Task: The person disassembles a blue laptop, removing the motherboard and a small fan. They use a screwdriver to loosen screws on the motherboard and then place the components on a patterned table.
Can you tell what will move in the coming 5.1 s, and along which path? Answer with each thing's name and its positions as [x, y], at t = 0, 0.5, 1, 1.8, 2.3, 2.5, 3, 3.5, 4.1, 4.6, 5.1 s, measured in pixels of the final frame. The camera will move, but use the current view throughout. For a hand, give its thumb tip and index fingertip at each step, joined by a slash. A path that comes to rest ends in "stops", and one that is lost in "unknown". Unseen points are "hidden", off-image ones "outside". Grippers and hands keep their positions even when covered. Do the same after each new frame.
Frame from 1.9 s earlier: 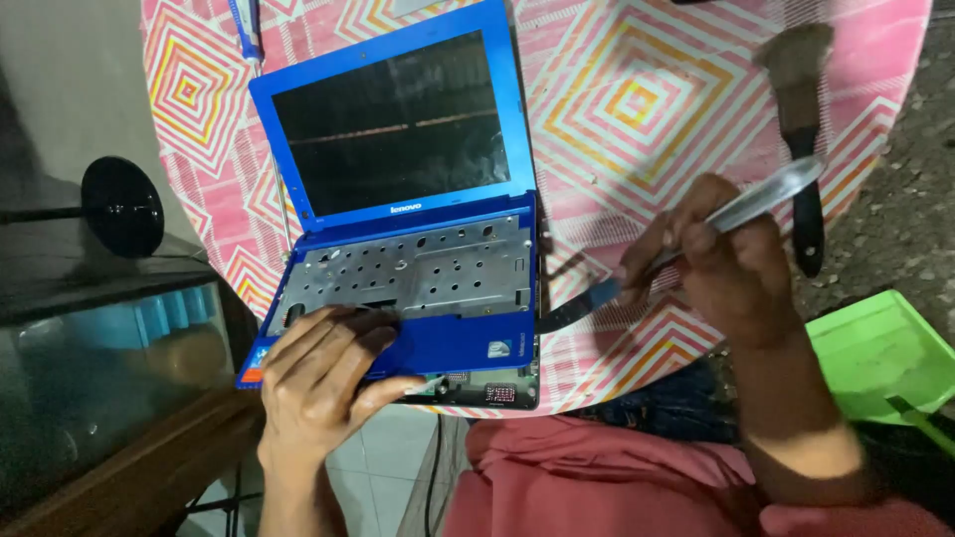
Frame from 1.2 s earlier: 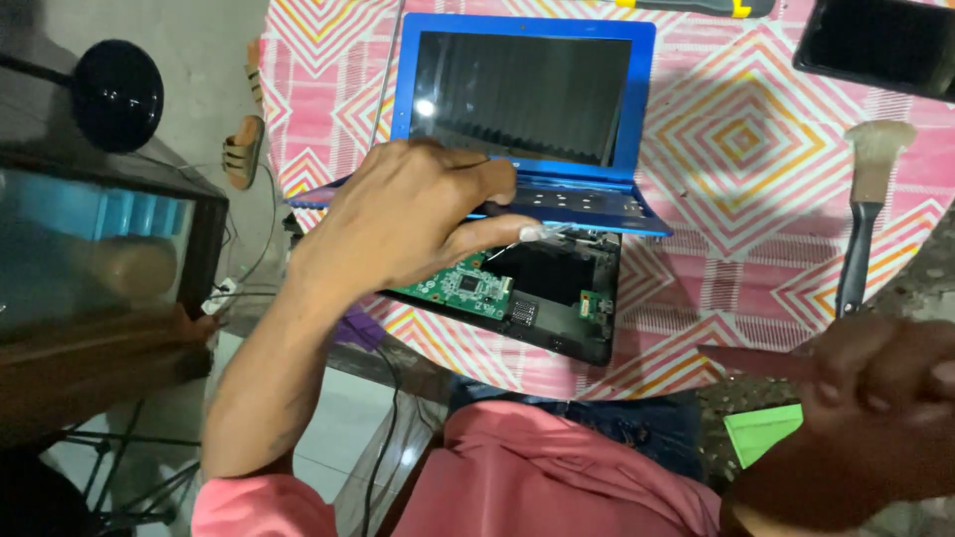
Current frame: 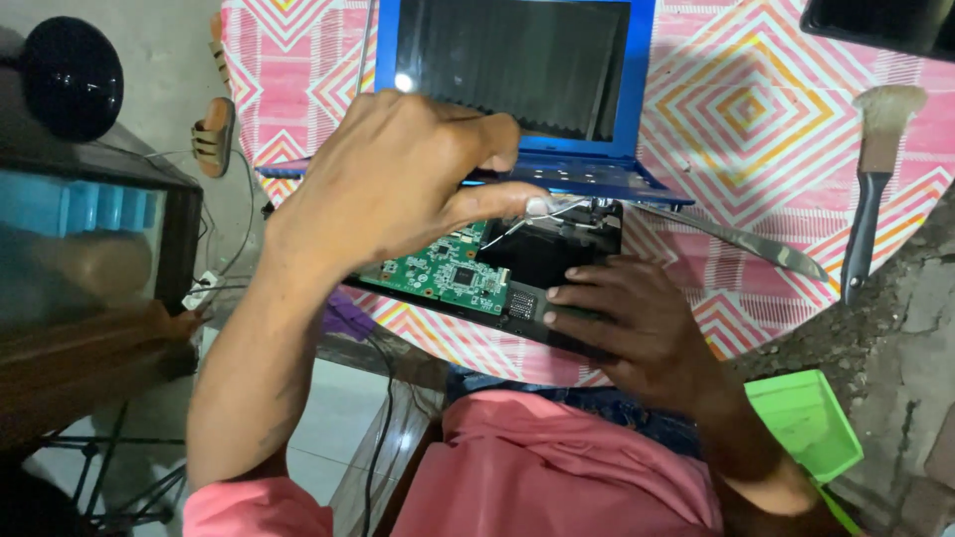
blue laptop top case (palm rest): [500, 173] [530, 132] [532, 79] [520, 67] [507, 60] stops
green motherboard: [440, 268] [440, 268] [440, 268] [440, 268] [440, 268] [440, 268] [440, 268] [440, 268] [440, 268] [438, 278] [532, 249]
small black cooling fan: hidden hidden hidden [403, 262] [403, 262] [403, 262] [403, 262] [403, 262] [403, 262] [403, 262] [483, 230]
left hand: [538, 206]/[486, 159] [575, 119]/[484, 110] [589, 5]/[491, 21] outside [368, 281]/[375, 256] [359, 289]/[373, 261] [339, 302]/[369, 263] [366, 330]/[398, 280] [349, 327]/[399, 280] [345, 331]/[342, 274] [341, 330]/[375, 275]
right hand: [571, 349]/[549, 323] [644, 340]/[585, 308] [625, 357]/[589, 312] [589, 359]/[583, 330] [606, 278]/[606, 269] [598, 269]/[599, 267] [606, 267]/[606, 269] [513, 342]/[526, 298] [524, 345]/[534, 300] [521, 348]/[531, 306] [625, 345]/[654, 287]

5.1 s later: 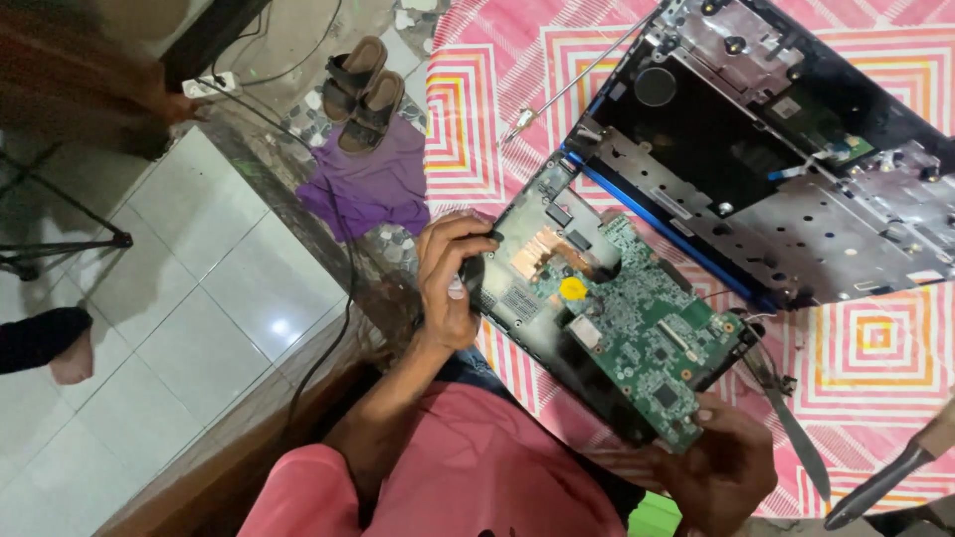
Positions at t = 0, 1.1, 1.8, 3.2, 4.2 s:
green motherboard: [645, 325] [734, 317] [725, 317] [670, 363] [695, 458]
small black cooling fan: [600, 268] hidden hidden hidden [662, 395]
left hand: [456, 292]/[494, 248] [485, 269]/[496, 255] [608, 329]/[580, 315] [618, 383]/[593, 385] [730, 471]/[754, 447]
right hand: [650, 449]/[713, 422] [850, 373]/[856, 373] [811, 362]/[857, 346] [840, 436]/[850, 401] [787, 496]/[748, 474]

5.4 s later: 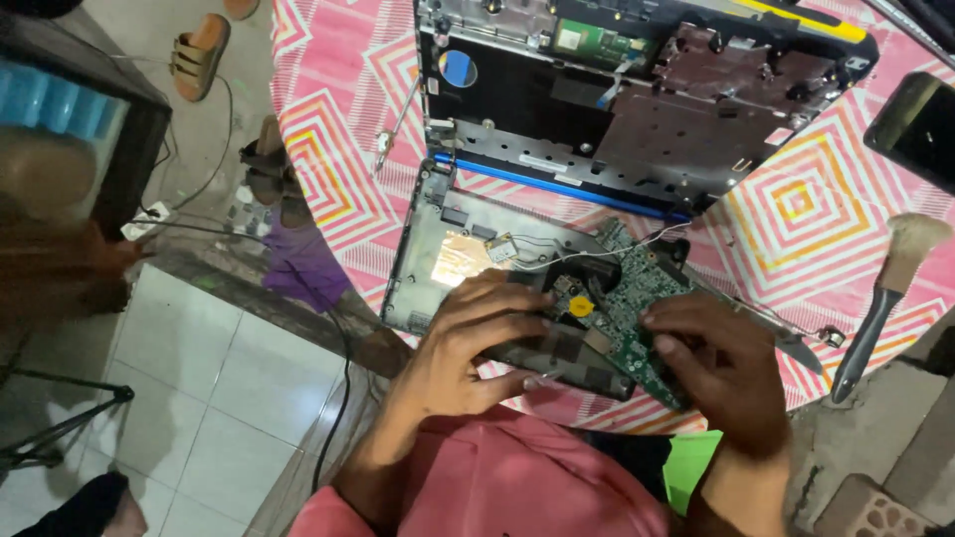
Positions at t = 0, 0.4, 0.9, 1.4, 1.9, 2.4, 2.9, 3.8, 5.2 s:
green motherboard: [639, 306] [634, 294] [652, 295] [652, 295] [652, 295] [652, 295] [652, 295] [652, 295] [655, 317]
small wireless card: [501, 249] [492, 261] [510, 272] [529, 284] [556, 264] [559, 260] [560, 264] [394, 160] [387, 146]
left hand: [539, 375]/[547, 330] [501, 266]/[498, 250] [536, 280]/[521, 257] [551, 306]/[548, 270] [578, 278]/[544, 305] [579, 272]/[543, 299] [583, 279]/[572, 298] [417, 177]/[400, 147] [505, 265]/[493, 250]
right hand: [657, 337]/[645, 329] [607, 308]/[604, 295] [577, 300]/[574, 268] [612, 260]/[600, 262] [601, 273]/[609, 255] [605, 273]/[612, 279] [590, 309]/[596, 297] [658, 266]/[656, 261] [705, 342]/[709, 346]

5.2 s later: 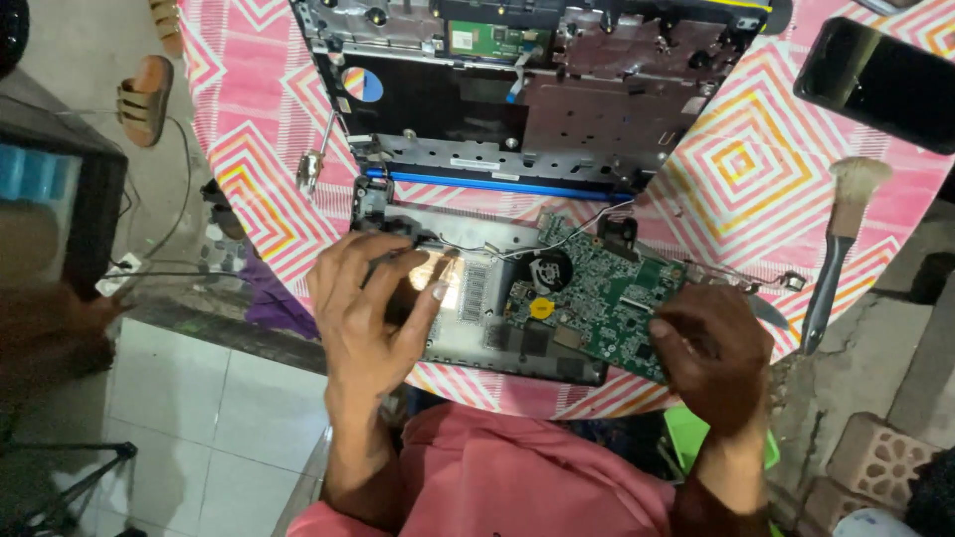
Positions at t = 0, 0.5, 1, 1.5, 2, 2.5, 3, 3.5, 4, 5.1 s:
green motherboard: [609, 298] [608, 297] [608, 298] [597, 306] [559, 307] [549, 311] [531, 318] [497, 308] [485, 258] [478, 265]
small black cooling fan: [551, 270] [556, 270] [551, 267] [542, 261] [529, 263] [516, 260] [531, 270] [546, 280] [560, 290] [548, 293]
power jack cable: [792, 280] [792, 280] [792, 280] [768, 299] [728, 368] [679, 421] [619, 485] outside [312, 76] [325, 105]
left hand: [438, 273]/[425, 260] [566, 336]/[564, 281] [557, 333]/[545, 266] [552, 331]/[538, 274] [553, 418]/[531, 365] [547, 400]/[523, 320] [501, 342]/[499, 337] [440, 275]/[455, 259] [376, 259]/[391, 236] [380, 266]/[392, 253]
right hand: [654, 317]/[660, 320] [611, 319]/[616, 316] [682, 304]/[705, 287] [685, 345]/[687, 310] [614, 375]/[602, 367] [613, 338]/[618, 308] [702, 434]/[627, 360] [650, 314]/[639, 286] [618, 301]/[603, 288] [572, 312]/[566, 291]

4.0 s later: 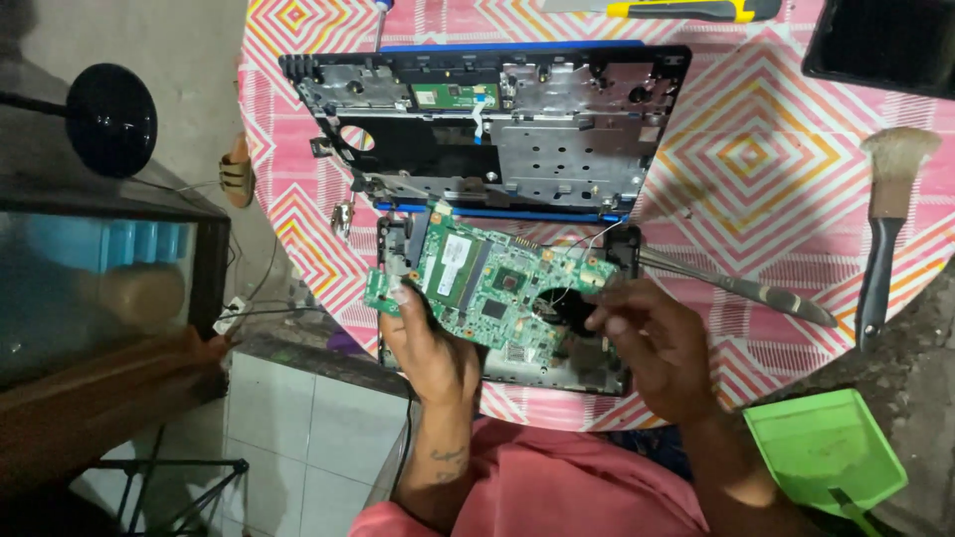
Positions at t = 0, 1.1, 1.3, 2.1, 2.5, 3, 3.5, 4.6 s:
green motherboard: [492, 280] [484, 289] [488, 284] [466, 291] [442, 296] [437, 316] [496, 320] [491, 319]
small black cooling fan: [561, 306] [547, 308] [551, 291] [533, 293] [510, 305] [503, 325] [567, 341] [618, 319]
power jack cable: [322, 148] [332, 171] [341, 185] [321, 188] [307, 200] [308, 205] hidden [406, 228]
left hand: [387, 291]/[401, 270] [390, 298]/[400, 285] [412, 313]/[414, 305] [387, 327]/[375, 310] [361, 321]/[365, 295] [354, 328]/[381, 335] [417, 326]/[414, 292] [423, 310]/[442, 325]
right hand: [611, 313]/[597, 301] [570, 327]/[562, 307] [544, 336]/[528, 302] [594, 305]/[576, 288] [856, 352]/[917, 294] [635, 322]/[629, 323] [537, 369]/[539, 357] [583, 323]/[584, 317]

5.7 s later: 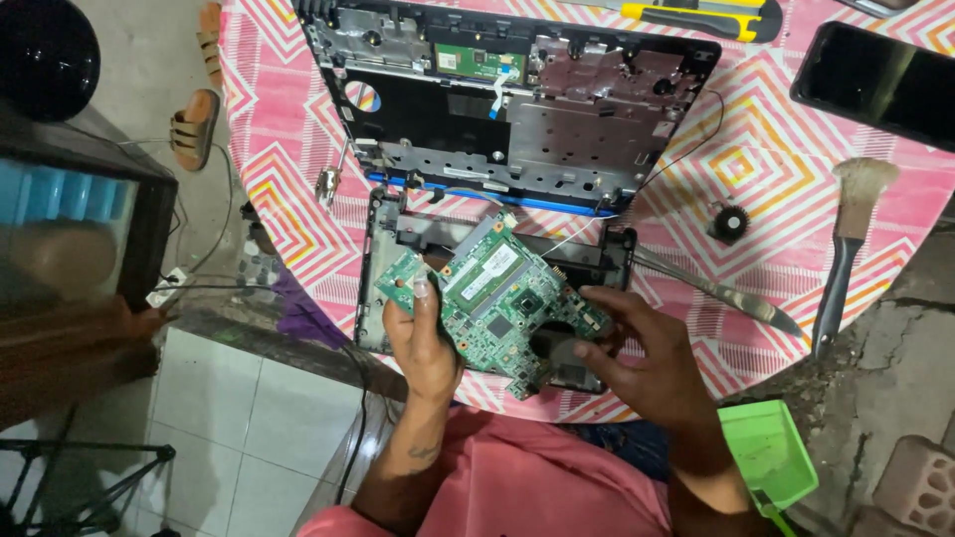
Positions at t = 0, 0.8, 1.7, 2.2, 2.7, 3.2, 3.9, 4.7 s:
green motherboard: [500, 298] [585, 322] [577, 357] [579, 352] [569, 348] [573, 328] [580, 317] [572, 333]
power jack cable: [436, 194] [461, 209] [421, 282] [178, 227] [309, 79] stops
left hand: [418, 287]/[432, 305] [527, 338]/[529, 297] [505, 308]/[506, 313] [313, 247]/[321, 268] [327, 210]/[328, 199] [510, 344]/[510, 296] [530, 349]/[522, 319] [521, 341]/[515, 337]
right hand: [580, 346]/[590, 295] [668, 307]/[666, 289] [598, 354]/[592, 351] [610, 345]/[612, 338] [608, 333]/[607, 330] [646, 312]/[635, 297] [654, 282]/[652, 264] [665, 304]/[676, 277]

